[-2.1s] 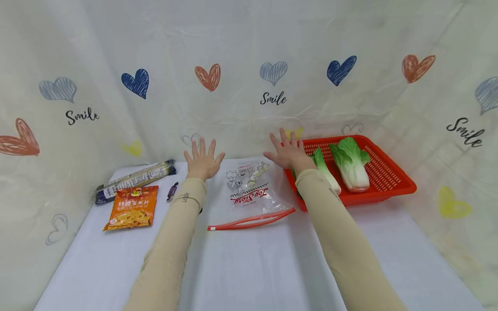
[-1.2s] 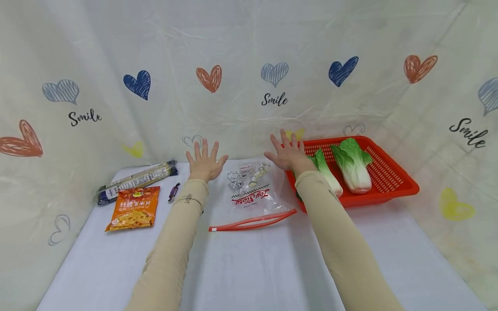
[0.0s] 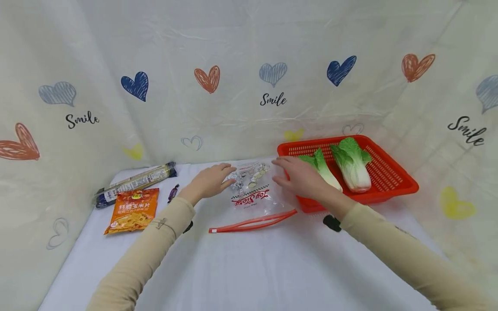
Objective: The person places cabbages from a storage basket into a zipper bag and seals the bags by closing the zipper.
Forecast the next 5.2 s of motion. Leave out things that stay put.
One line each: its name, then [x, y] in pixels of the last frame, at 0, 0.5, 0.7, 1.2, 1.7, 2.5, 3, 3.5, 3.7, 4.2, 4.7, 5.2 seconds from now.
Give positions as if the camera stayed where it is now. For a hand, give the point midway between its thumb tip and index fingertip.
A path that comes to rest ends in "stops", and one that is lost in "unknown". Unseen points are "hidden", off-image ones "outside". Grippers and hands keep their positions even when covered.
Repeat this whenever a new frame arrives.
clear zipper bag with red seal: [253, 196] [253, 196] [253, 196] [253, 195] [254, 191] [253, 185] [256, 175] [256, 175] [255, 169] [256, 171] [253, 173] [253, 173]
left hand: [243, 176] [264, 220] [268, 224] [269, 228] [269, 202] [254, 170] [251, 161] [254, 171] [244, 161] [248, 163] [251, 167] [252, 168]
right hand: [280, 171] [296, 231] [298, 240] [290, 244] [283, 222] [275, 190] [275, 172] [273, 169] [276, 171] [275, 172] [293, 155] [327, 150]

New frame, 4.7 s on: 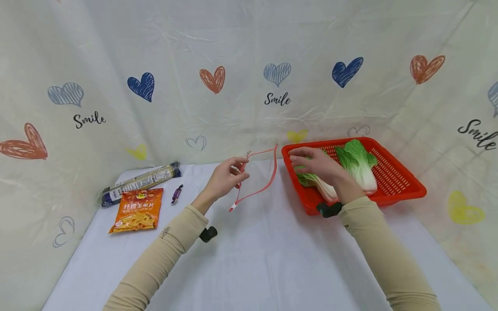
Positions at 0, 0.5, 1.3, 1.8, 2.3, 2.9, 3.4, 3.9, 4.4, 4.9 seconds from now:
clear zipper bag with red seal: [257, 175] [256, 175] [255, 175] [255, 175] [254, 175] [253, 174] [251, 170] [249, 169] [244, 174] [244, 173]
napa cabbage with spreading leaves: [321, 184] [321, 184] [321, 184] [321, 184] [320, 177] [327, 168] [311, 148] [291, 151] [274, 167] [276, 181]
left hand: [255, 169] [256, 169] [254, 171] [254, 170] [253, 171] [253, 170] [249, 164] [249, 163] [251, 163] [245, 160]
right hand: [297, 157] [332, 152] [331, 169] [329, 177] [328, 174] [332, 164] [322, 144] [307, 145] [289, 161] [285, 177]

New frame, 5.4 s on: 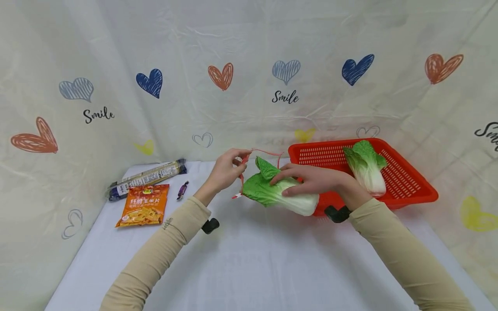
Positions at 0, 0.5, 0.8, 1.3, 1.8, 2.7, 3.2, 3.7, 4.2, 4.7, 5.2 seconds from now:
clear zipper bag with red seal: [252, 175] [249, 181] [250, 182] [246, 184] [250, 180] [244, 174] [253, 176] [259, 181] [259, 183] [256, 183] [256, 180]
napa cabbage with spreading leaves: [280, 189] [274, 191] [277, 194] [263, 190] [260, 184] [244, 166] [251, 167] [256, 178] [256, 179] [254, 179] [253, 176]
left hand: [255, 159] [261, 164] [262, 167] [267, 167] [260, 160] [285, 183] [278, 179] [259, 161] [258, 157] [254, 153] [253, 152]
right hand: [284, 190] [275, 190] [276, 190] [268, 179] [274, 191] [268, 176] [269, 176] [263, 183] [290, 176] [280, 184] [278, 177]

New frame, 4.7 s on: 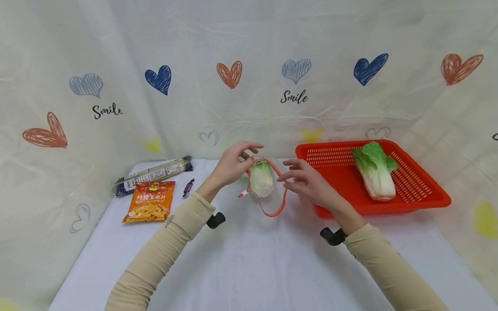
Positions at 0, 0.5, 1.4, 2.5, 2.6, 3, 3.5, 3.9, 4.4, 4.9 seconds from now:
clear zipper bag with red seal: [264, 183] [264, 180] [260, 171] [268, 166] [269, 167] [263, 153] [253, 174] stops
napa cabbage with spreading leaves: [261, 179] [261, 176] [261, 171] [277, 186] [279, 187] [266, 170] [245, 175] [240, 171] stops
left hand: [263, 153] [262, 152] [263, 156] [232, 148] [233, 152] [227, 128] [246, 172] [285, 184] [267, 187] [258, 177]
right hand: [288, 185] [286, 178] [288, 153] [298, 132] [298, 134] [298, 125] [283, 155] [283, 158] [288, 160] [291, 159]

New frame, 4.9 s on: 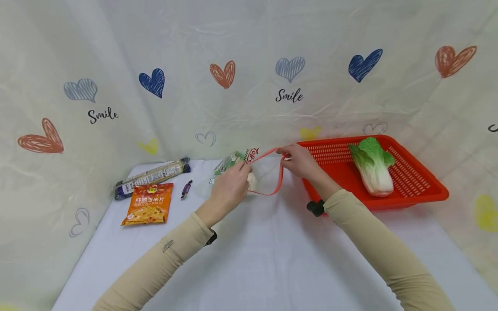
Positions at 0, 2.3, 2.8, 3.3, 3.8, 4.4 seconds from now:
napa cabbage with compact leaves: [373, 167] [373, 167] [371, 169] [367, 164] [349, 143] [295, 167]
left hand: [254, 177] [252, 178] [252, 178] [250, 177] [246, 172] [243, 167]

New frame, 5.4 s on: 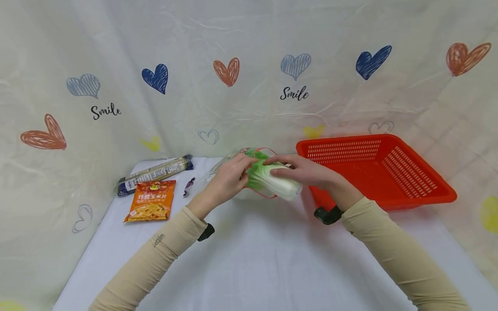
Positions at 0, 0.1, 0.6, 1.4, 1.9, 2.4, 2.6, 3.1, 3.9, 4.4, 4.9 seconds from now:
clear zipper bag with red seal: [240, 172] [239, 172] [246, 169] [251, 171] [246, 171] [241, 171] [240, 170] [231, 171] [227, 171] [227, 172] [230, 160]
napa cabbage with spreading leaves: [227, 168] [225, 167] [231, 165] [234, 166] [229, 165] [223, 164] [221, 163] [213, 160] [230, 181] [230, 183] [240, 171]
napa cabbage with compact leaves: [272, 176] [269, 177] [263, 173] [255, 180] [243, 177] [242, 175] [242, 173] [231, 175] [222, 168] [222, 169] [212, 165]
left hand: [258, 168] [260, 169] [261, 174] [253, 172] [239, 164] [242, 169] [244, 172] [232, 167] [223, 152] [224, 151] [204, 134]
right hand: [275, 170] [273, 171] [273, 160] [253, 176] [248, 175] [243, 181] [240, 178] [238, 177] [250, 166] [254, 166] [275, 132]

